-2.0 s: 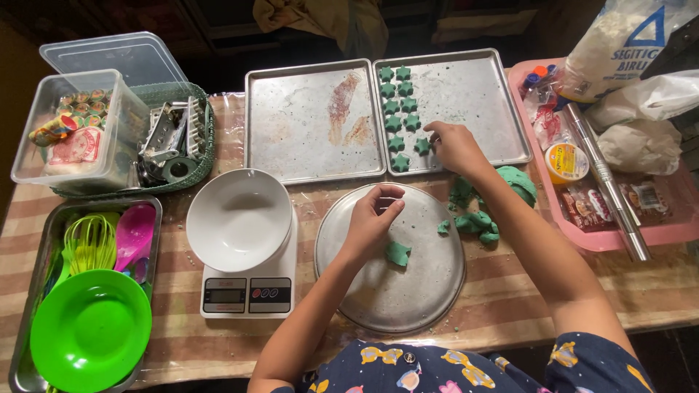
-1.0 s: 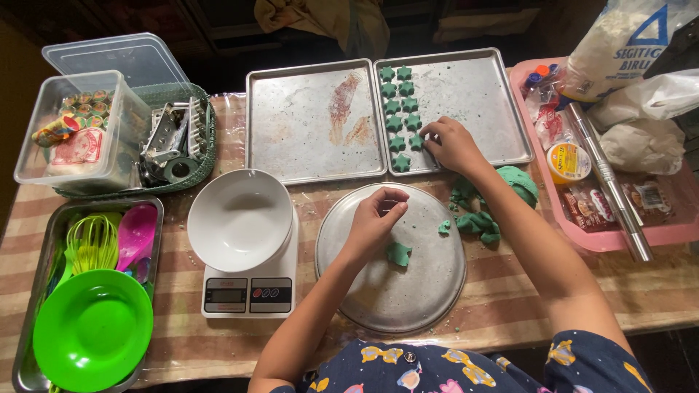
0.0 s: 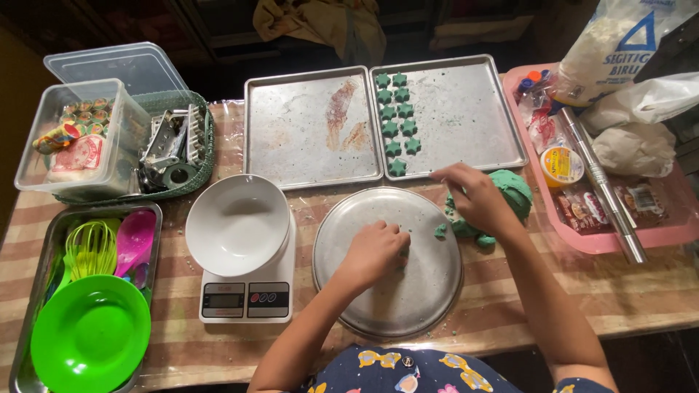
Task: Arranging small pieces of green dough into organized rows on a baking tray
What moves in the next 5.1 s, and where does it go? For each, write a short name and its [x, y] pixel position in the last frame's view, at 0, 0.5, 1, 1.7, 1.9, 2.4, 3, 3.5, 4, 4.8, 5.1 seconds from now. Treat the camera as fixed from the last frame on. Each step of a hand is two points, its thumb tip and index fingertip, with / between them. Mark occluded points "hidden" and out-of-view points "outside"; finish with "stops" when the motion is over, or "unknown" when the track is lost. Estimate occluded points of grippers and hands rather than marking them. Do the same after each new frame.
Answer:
small green dough piece: [402, 252] [395, 224] [408, 217] [406, 208] [405, 208] [405, 208] [397, 202] [404, 209] stops
left hand: [402, 263]/[400, 246] [411, 234]/[407, 218] [416, 218]/[409, 205] [408, 212]/[405, 197] [407, 210]/[404, 196] [412, 213]/[409, 200] [399, 206]/[393, 194] [411, 215]/[404, 204] [404, 208]/[403, 193] stops
right hand: [449, 182]/[431, 179] [426, 214]/[414, 207] [416, 225]/[409, 212] [418, 215]/[412, 195] [419, 212]/[414, 197] [417, 212]/[415, 194] [417, 213]/[413, 197] [415, 208]/[413, 201] [426, 207]/[420, 192] [441, 194]/[438, 201] [419, 209]/[415, 200]

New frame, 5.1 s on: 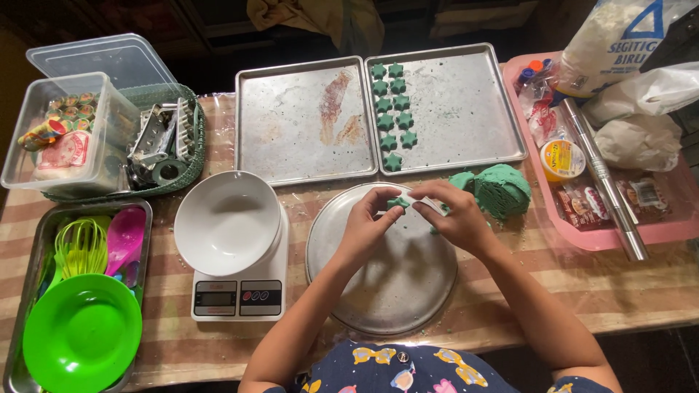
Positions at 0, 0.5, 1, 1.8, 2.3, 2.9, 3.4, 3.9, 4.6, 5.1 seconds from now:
right hand: [414, 204]/[410, 195] [411, 210]/[408, 206] [415, 197]/[409, 197] [410, 210]/[407, 205] [412, 205]/[409, 203] [413, 206]/[409, 202] [413, 205]/[409, 205] [407, 209]/[406, 198] [409, 210]/[406, 210] [408, 209]/[409, 209]

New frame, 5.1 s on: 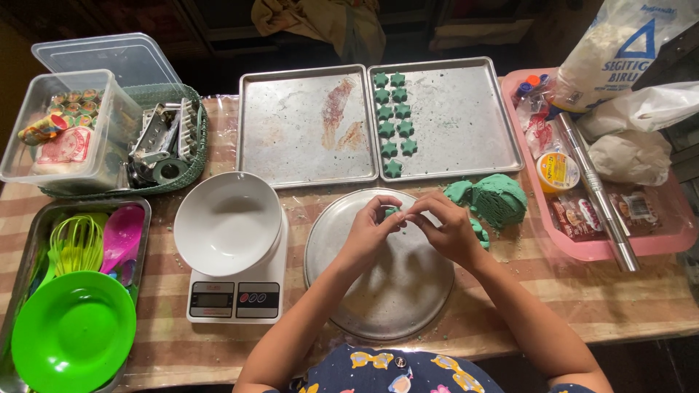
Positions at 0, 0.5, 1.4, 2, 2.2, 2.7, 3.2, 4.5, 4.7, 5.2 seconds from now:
right hand: [408, 215]/[409, 214] [433, 202]/[426, 189] [407, 219]/[403, 215] [411, 213]/[409, 209] [423, 207]/[420, 204] [409, 216]/[407, 208] [412, 213]/[408, 211] [408, 214]/[407, 208] [409, 213]/[407, 212] [410, 216]/[407, 214]

